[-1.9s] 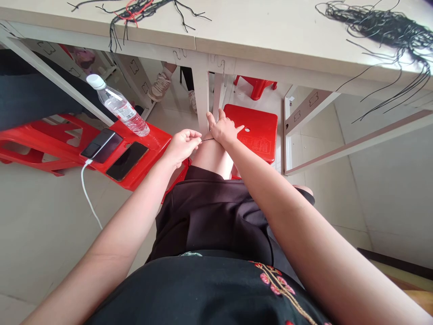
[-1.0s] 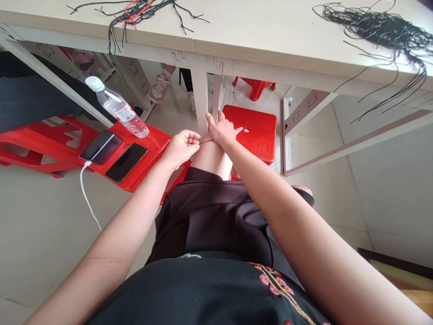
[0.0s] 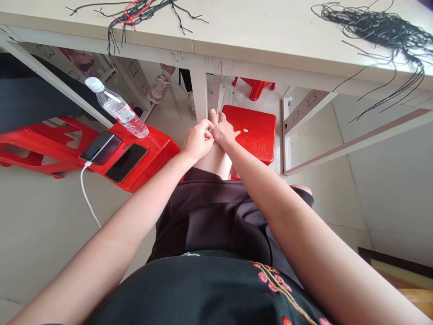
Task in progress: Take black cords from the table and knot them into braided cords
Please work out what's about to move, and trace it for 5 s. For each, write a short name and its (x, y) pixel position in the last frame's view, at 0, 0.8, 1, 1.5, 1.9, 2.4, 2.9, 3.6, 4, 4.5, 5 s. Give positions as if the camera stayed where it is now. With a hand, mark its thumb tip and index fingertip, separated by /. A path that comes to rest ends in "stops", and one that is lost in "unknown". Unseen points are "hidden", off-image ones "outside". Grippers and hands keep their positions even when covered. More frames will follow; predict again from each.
thin black cord: (210, 132) (230, 99) (250, 85) (277, 3) (263, 5) (257, 8) (254, 9) outside (227, 110) (200, 147) (223, 150)
left hand: (211, 139)/(214, 131) (233, 97)/(223, 87) (257, 86)/(249, 82) outside (227, 6)/(228, 0) (220, 7)/(223, 2) (219, 9)/(223, 4) outside (221, 117)/(224, 101) (196, 149)/(201, 157) (218, 153)/(216, 161)
right hand: (210, 110)/(217, 112) (234, 94)/(229, 96) (261, 79)/(253, 91) (331, 15)/(318, 28) (306, 14)/(299, 19) (300, 10)/(293, 20) (298, 11)/(291, 22) outside (229, 93)/(224, 111) (208, 151)/(200, 152) (228, 153)/(227, 155)

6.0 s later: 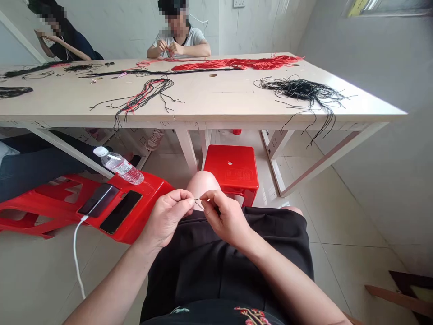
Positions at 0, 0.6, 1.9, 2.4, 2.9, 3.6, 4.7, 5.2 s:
thin black cord: (200, 200) (192, 201) (206, 198) (212, 196) (204, 200) stops
left hand: (195, 200)/(193, 204) (185, 196)/(182, 199) (200, 195)/(198, 203) (207, 198)/(203, 204) (201, 191)/(197, 196) (207, 197)/(205, 203) stops
right hand: (206, 203)/(203, 202) (260, 204)/(258, 203) (199, 238)/(198, 208) (213, 201)/(213, 184) (212, 221)/(207, 220) (211, 201)/(206, 200) (205, 198)/(203, 199) (205, 196)/(205, 198)

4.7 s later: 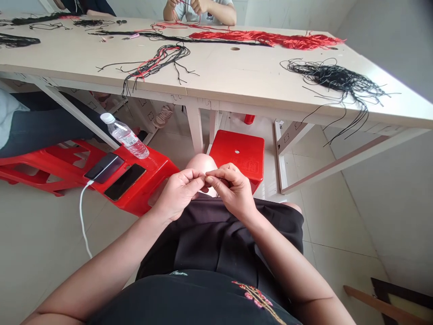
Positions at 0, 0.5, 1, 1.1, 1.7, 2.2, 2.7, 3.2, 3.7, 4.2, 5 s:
thin black cord: (206, 176) (207, 178) (208, 180) (208, 180) (211, 182) (212, 184) (222, 194) (219, 187) (219, 185) (221, 187) (217, 189)
left hand: (209, 177)/(207, 181) (208, 179)/(209, 182) (212, 183)/(208, 184) (214, 185)/(210, 185) (216, 186)/(212, 185) (212, 187)/(209, 189) (220, 198)/(218, 201) (219, 185)/(216, 188) (220, 185)/(217, 188) (221, 186)/(217, 189) (219, 190)/(213, 194)
right hand: (208, 179)/(206, 179) (209, 177)/(208, 179) (211, 180)/(209, 184) (211, 181)/(211, 186) (211, 182)/(214, 187) (222, 176)/(223, 170) (227, 183)/(226, 185) (219, 188)/(218, 189) (220, 188)/(219, 192) (221, 192)/(222, 195) (217, 192)/(220, 193)

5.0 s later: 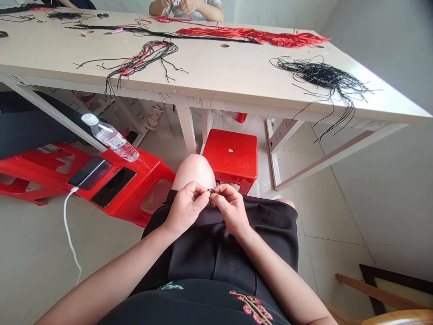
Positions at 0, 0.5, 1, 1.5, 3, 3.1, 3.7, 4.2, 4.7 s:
right hand: (211, 194)/(213, 195) (212, 193)/(221, 190) (213, 195)/(209, 195) (213, 195)/(214, 195) (219, 200)/(217, 202) (219, 203)/(217, 204) (221, 201)/(223, 205) (228, 200)/(227, 203) (223, 199)/(229, 197)

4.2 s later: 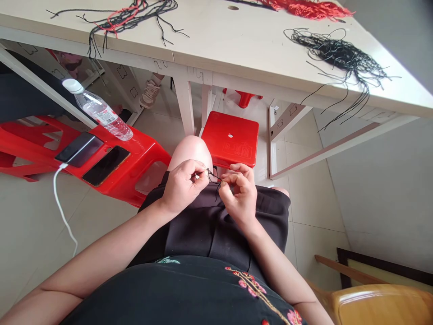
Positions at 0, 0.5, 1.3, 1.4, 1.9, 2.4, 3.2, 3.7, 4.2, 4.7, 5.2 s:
thin black cord: (213, 177) (213, 177) (212, 178) (213, 178) (211, 181) (216, 180) (218, 186) (221, 192) (219, 187) stops
left hand: (206, 173)/(205, 175) (206, 175)/(207, 180) (197, 168)/(198, 171) (195, 166)/(195, 168) (209, 172)/(206, 176) (219, 178)/(213, 182) (219, 182)/(215, 185) (219, 182)/(214, 185) (223, 185)/(218, 186) (223, 185)/(218, 187) (224, 185)/(222, 188)
right hand: (224, 183)/(223, 186) (219, 183)/(225, 181) (232, 200)/(234, 195) (238, 201)/(237, 194) (221, 203)/(215, 203) (225, 172)/(219, 172) (223, 185)/(222, 166) (232, 205)/(221, 198) (223, 188)/(218, 186) (224, 182)/(219, 180) (223, 180)/(220, 184)

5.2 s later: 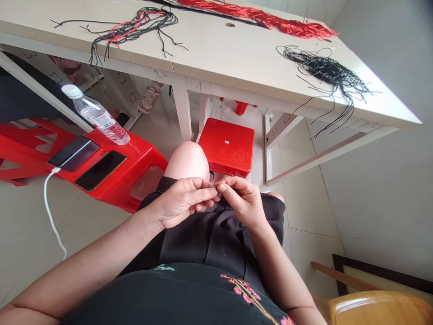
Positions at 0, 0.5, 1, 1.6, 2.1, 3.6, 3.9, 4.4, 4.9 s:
left hand: (220, 191)/(217, 194) (220, 198)/(217, 197) (210, 186)/(207, 190) (212, 198)/(209, 201) (212, 202)/(209, 206) (215, 188)/(212, 191) (214, 190)/(212, 194) (219, 192)/(215, 195) (220, 193)/(214, 193)
right hand: (219, 186)/(216, 190) (218, 189)/(219, 193) (216, 197)/(217, 197) (239, 191)/(236, 198) (218, 196)/(214, 199) (216, 194)/(217, 193) stops

